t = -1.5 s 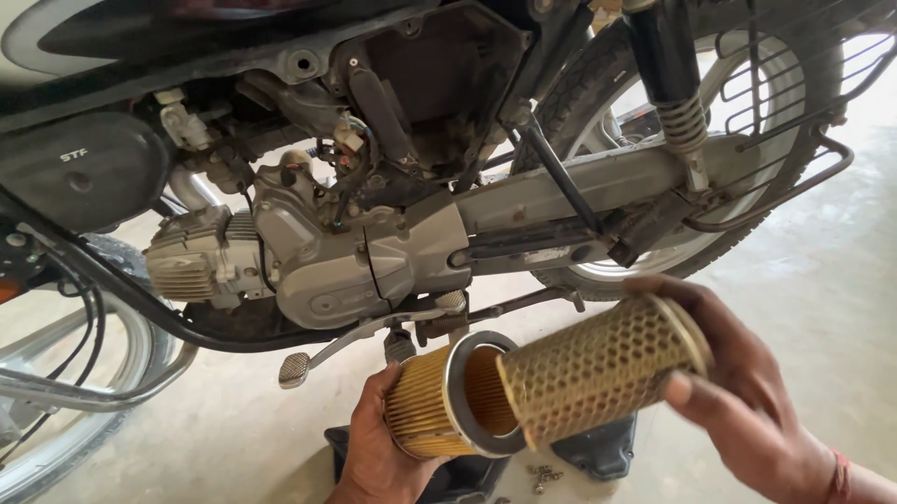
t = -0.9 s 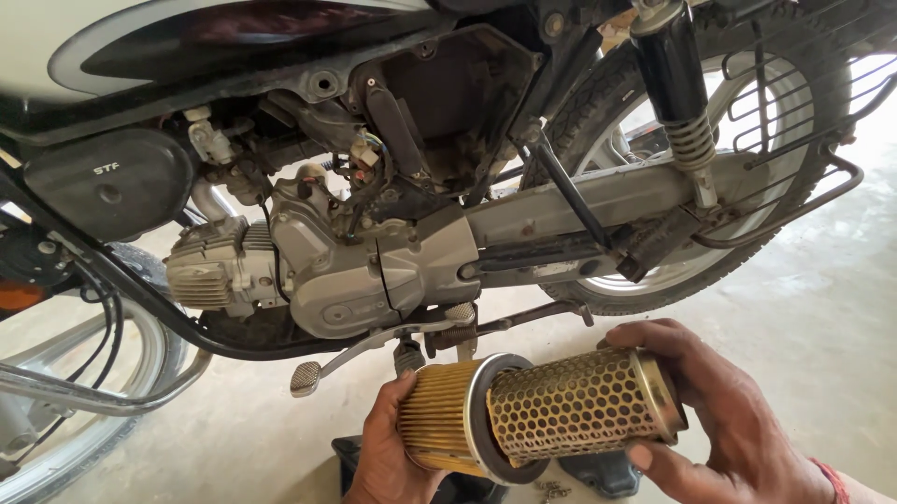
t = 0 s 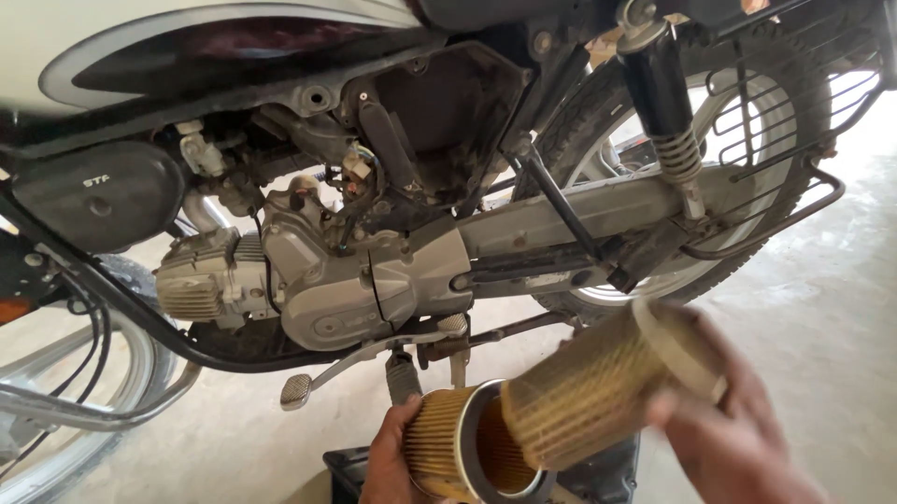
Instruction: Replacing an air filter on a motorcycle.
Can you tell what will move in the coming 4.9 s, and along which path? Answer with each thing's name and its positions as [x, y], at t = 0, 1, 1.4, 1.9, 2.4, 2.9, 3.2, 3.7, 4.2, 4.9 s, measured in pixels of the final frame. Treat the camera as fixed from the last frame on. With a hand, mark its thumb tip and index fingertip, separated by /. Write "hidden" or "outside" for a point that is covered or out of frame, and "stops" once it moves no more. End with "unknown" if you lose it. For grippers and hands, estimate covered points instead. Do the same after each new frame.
yellow pleated air filter: [469, 445] [452, 439] [468, 419] [525, 413] [530, 399] [508, 407] [499, 406] [511, 402] [496, 427] [459, 436]
perforated metal tube: [610, 384] [579, 436] [641, 345] [659, 327] [649, 332] [646, 334] [648, 336] [649, 332] [647, 334] [589, 441]
left hand: [410, 401]/[446, 397] [396, 397]/[444, 388] [401, 394]/[445, 398] [477, 391]/[555, 430] [509, 395]/[543, 413] [480, 385]/[543, 411] [464, 380]/[535, 402] [463, 377]/[538, 399] [428, 384]/[473, 390] [398, 377]/[440, 387]
right hand: [654, 401]/[646, 313] [595, 501]/[583, 393] [651, 366]/[662, 310] [678, 322]/[686, 306] [671, 327]/[674, 308] [667, 329]/[672, 311] [670, 328]/[674, 309] [670, 325]/[676, 308] [693, 317]/[675, 298] [608, 478]/[603, 398]

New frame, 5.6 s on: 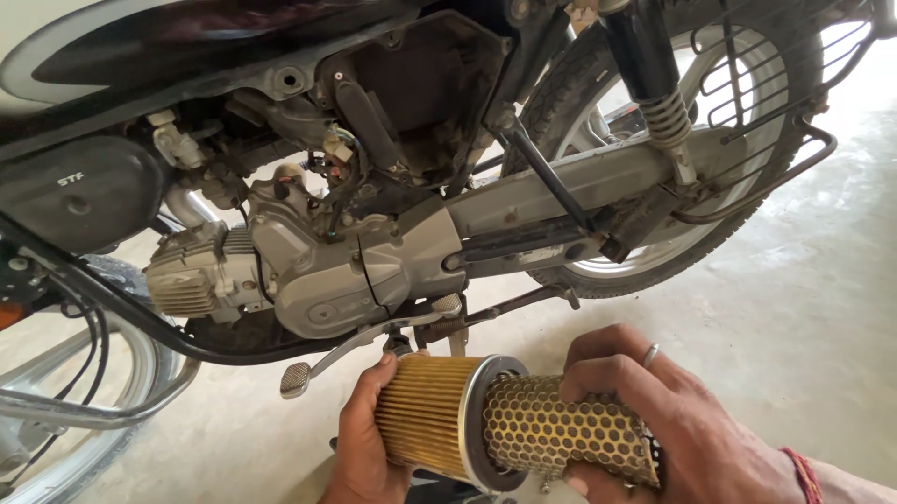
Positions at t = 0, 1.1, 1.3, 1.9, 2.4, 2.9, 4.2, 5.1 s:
yellow pleated air filter: [442, 417] [467, 417] [466, 417] [467, 414] [472, 421] [468, 419] [539, 431] [555, 460]
perforated metal tube: [568, 427] [516, 415] [517, 415] [526, 415] [527, 421] [523, 420] [591, 420] [613, 457]
round metal end cap: hidden hidden hidden hidden hidden hidden outside [668, 462]
left hand: [382, 354]/[423, 357] [405, 362]/[451, 372] [403, 361]/[444, 369] [398, 354]/[444, 362] [409, 361]/[452, 375] [404, 365]/[444, 375] [483, 391]/[509, 411] [499, 409]/[529, 433]
right hand: [565, 472]/[566, 402] [543, 470]/[532, 377] [540, 472]/[522, 363] [546, 467]/[533, 365] [545, 471]/[532, 371] [543, 481]/[526, 458] outside/[668, 469] [670, 435]/[661, 438]

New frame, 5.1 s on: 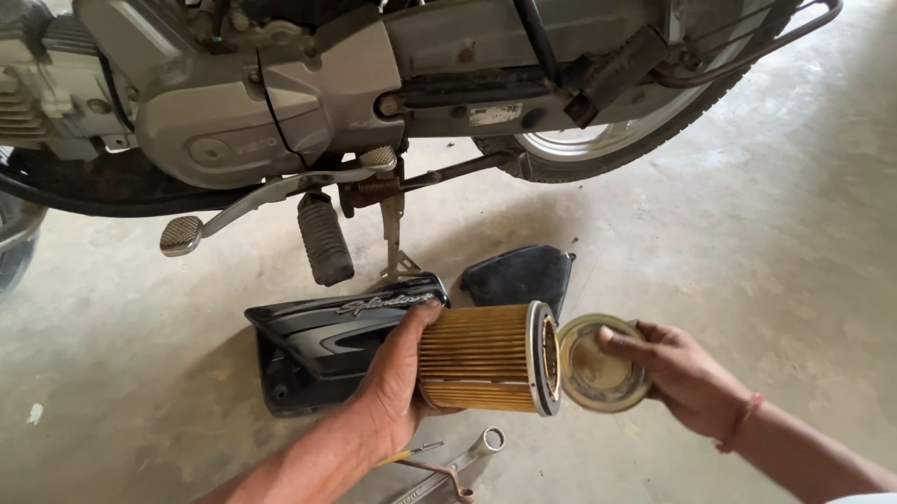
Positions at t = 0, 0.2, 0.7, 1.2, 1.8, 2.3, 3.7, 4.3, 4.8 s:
yellow pleated air filter: [488, 358] [480, 348] [474, 344] [459, 321] [434, 296] [447, 309] [442, 321] [463, 274] [469, 299]
round metal end cap: [603, 363] [610, 336] [560, 329] [521, 299] [552, 213] [506, 296] [508, 311] [536, 245] [555, 291]
left hand: [431, 303]/[462, 331] [421, 297]/[454, 323] [412, 294]/[452, 322] [384, 276]/[436, 305] [357, 261]/[405, 284] [378, 257]/[417, 291] [374, 258]/[414, 298] [377, 225]/[420, 271] [387, 227]/[422, 276]
right hand: [607, 338]/[596, 341] [627, 306]/[618, 308] [544, 286]/[561, 291] [524, 288]/[510, 250] [545, 260]/[571, 168] [513, 351]/[501, 232] [510, 389]/[498, 237] [553, 297]/[524, 219] [577, 294]/[537, 244]

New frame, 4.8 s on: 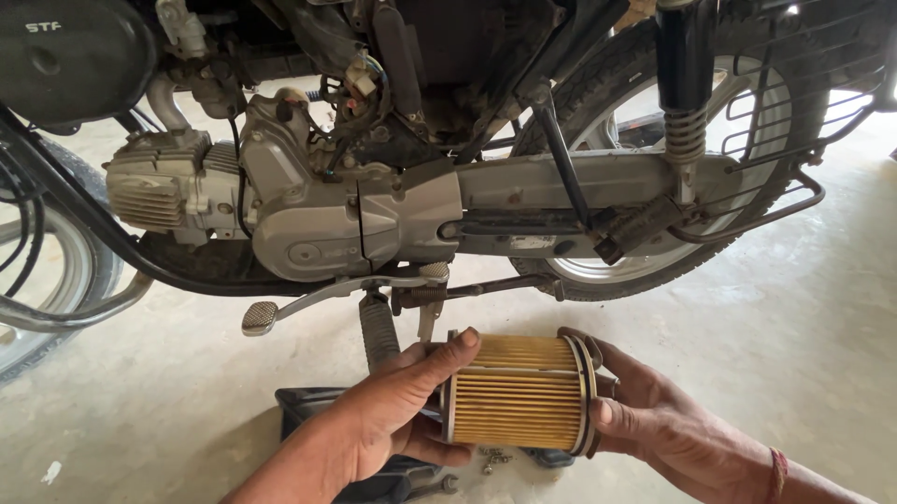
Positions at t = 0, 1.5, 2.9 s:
yellow pleated air filter: [514, 392] [545, 151] [499, 43]
round metal end cap: [590, 395] [615, 151] [562, 27]
left hand: [463, 331]/[470, 366] [506, 167]/[504, 182] [459, 115]/[435, 84]
right hand: [608, 400]/[568, 349] [588, 163]/[603, 158] [534, 45]/[572, 26]

